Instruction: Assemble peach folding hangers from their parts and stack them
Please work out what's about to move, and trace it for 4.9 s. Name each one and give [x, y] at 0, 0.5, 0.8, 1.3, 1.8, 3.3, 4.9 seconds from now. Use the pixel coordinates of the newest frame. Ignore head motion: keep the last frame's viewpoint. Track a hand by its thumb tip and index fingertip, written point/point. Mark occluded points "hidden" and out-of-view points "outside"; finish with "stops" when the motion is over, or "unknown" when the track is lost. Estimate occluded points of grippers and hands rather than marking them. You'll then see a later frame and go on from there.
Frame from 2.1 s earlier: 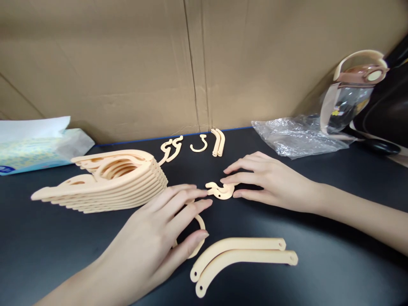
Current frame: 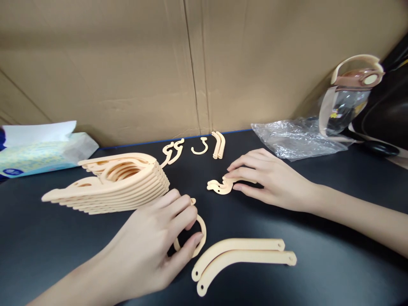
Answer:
peach hanger hook: [203, 226] [203, 229] [202, 228] [204, 232] [215, 227] [231, 191] [237, 186]
left hand: [197, 226]/[190, 238] [179, 219]/[207, 217] [184, 215]/[201, 218] [182, 222]/[203, 214] [199, 223]/[204, 219] [198, 237]/[217, 227] unknown
right hand: [236, 185]/[227, 183] [236, 185]/[227, 183] [236, 185]/[228, 183] [234, 186]/[227, 184] [227, 223]/[223, 207] [224, 202]/[219, 169] [230, 206]/[233, 204]

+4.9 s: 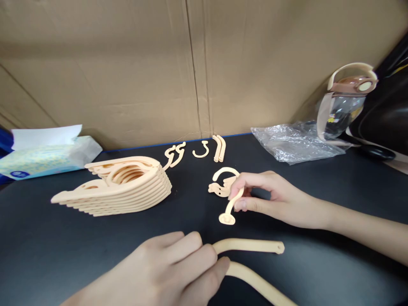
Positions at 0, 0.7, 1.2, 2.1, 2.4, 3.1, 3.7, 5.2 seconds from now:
curved peach hanger arm: hidden [204, 292] [198, 267] [191, 235] [194, 233] [204, 231] stops

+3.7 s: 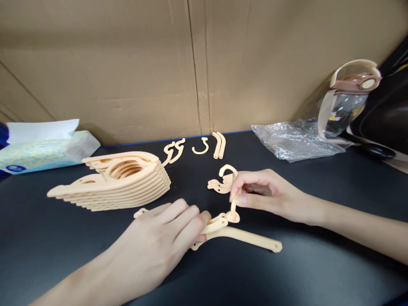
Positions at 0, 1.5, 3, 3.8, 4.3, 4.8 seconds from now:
peach hanger hook: [235, 187] [239, 189] [244, 193] [233, 185] [222, 184] [222, 188]
curved peach hanger arm: [207, 228] [205, 228] [203, 227] [199, 222] [184, 228] [190, 235]
curved peach hanger arm: [237, 234] [237, 234] [237, 234] [237, 234] [234, 233] [226, 236]
left hand: [201, 231]/[207, 219] [201, 236]/[197, 239] [199, 231]/[192, 247] [194, 225]/[215, 208] [196, 229]/[208, 215] [208, 232]/[218, 215]
right hand: [230, 203]/[235, 205] [229, 201]/[237, 206] [226, 210]/[234, 216] [229, 202]/[221, 203] [226, 244]/[227, 229] [227, 238]/[227, 237]

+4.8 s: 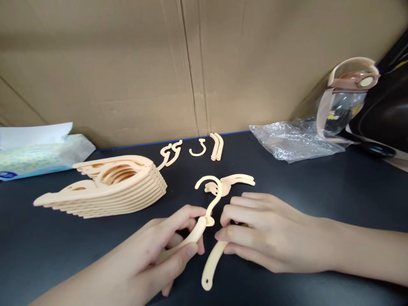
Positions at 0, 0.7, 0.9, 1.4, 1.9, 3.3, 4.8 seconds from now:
peach hanger hook: [219, 192] [214, 193] [213, 196] [212, 202] [212, 201] [215, 203] [223, 203]
curved peach hanger arm: [186, 243] [173, 265] [171, 269] [165, 275] [165, 274] [170, 272] [166, 254]
curved peach hanger arm: [224, 243] [239, 234] [239, 249] [244, 231] [235, 235] [234, 243] [244, 241]
left hand: [204, 240]/[215, 221] [213, 226]/[217, 231] [214, 223]/[213, 238] [214, 230]/[220, 237] [211, 224]/[215, 225] [218, 234]/[217, 240] [207, 248]/[208, 263]
right hand: [225, 246]/[225, 244] [248, 227]/[225, 236] [230, 237]/[233, 234] [227, 237]/[244, 237] [223, 244]/[238, 237] [220, 250]/[238, 244] [224, 250]/[247, 252]

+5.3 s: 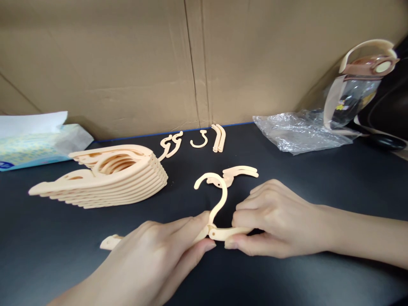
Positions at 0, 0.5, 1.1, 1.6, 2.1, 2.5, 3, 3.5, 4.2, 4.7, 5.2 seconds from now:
curved peach hanger arm: [167, 244] [167, 243] [167, 246] [171, 245] [171, 244] [171, 243] [170, 240] [171, 240] [173, 243] [191, 258] [214, 258]
curved peach hanger arm: [246, 229] [246, 227] [240, 225] [239, 217] [237, 208] [235, 205] [233, 199] [230, 199] [226, 202] [230, 207] [229, 198]
left hand: [210, 239]/[209, 253] [209, 238]/[200, 261] [204, 237]/[196, 262] [205, 237]/[195, 261] [205, 234]/[196, 256] [207, 234]/[197, 256] [202, 232]/[190, 257] [204, 233]/[196, 255] [203, 242]/[203, 254] [219, 260]/[216, 247] [215, 261]/[221, 249]
right hand: [226, 238]/[248, 240] [225, 234]/[251, 236] [224, 237]/[246, 230] [224, 236]/[237, 216] [220, 230]/[234, 197] [220, 228]/[231, 194] [219, 220]/[226, 189] [220, 224]/[222, 189] [222, 230]/[216, 194] [227, 218]/[225, 209] [226, 207]/[233, 207]

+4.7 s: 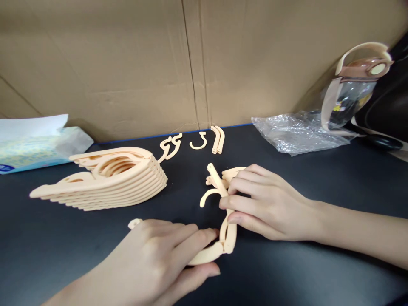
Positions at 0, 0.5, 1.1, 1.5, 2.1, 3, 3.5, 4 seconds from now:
peach hanger hook: [224, 199] [221, 198] [221, 199] [222, 203] [224, 204] [226, 204] [232, 204] [233, 204]
curved peach hanger arm: [190, 259] [213, 259] [214, 239] [215, 231] [221, 230] [229, 228] [240, 229] [241, 229]
curved peach hanger arm: [229, 208] [228, 199] [226, 195] [226, 196] [221, 199] [228, 197] [236, 196] [237, 196]
left hand: [218, 261]/[216, 248] [214, 262]/[220, 250] [202, 235]/[218, 226] [198, 231]/[219, 221] [200, 231]/[215, 229] [194, 232]/[221, 224] [199, 241]/[235, 228] [197, 243]/[232, 229]
right hand: [226, 219]/[224, 210] [225, 208]/[232, 208] [232, 204]/[233, 210] [234, 202]/[232, 208] [232, 201]/[227, 202] [237, 184]/[230, 185] [239, 174]/[239, 174] [237, 171]/[239, 175]

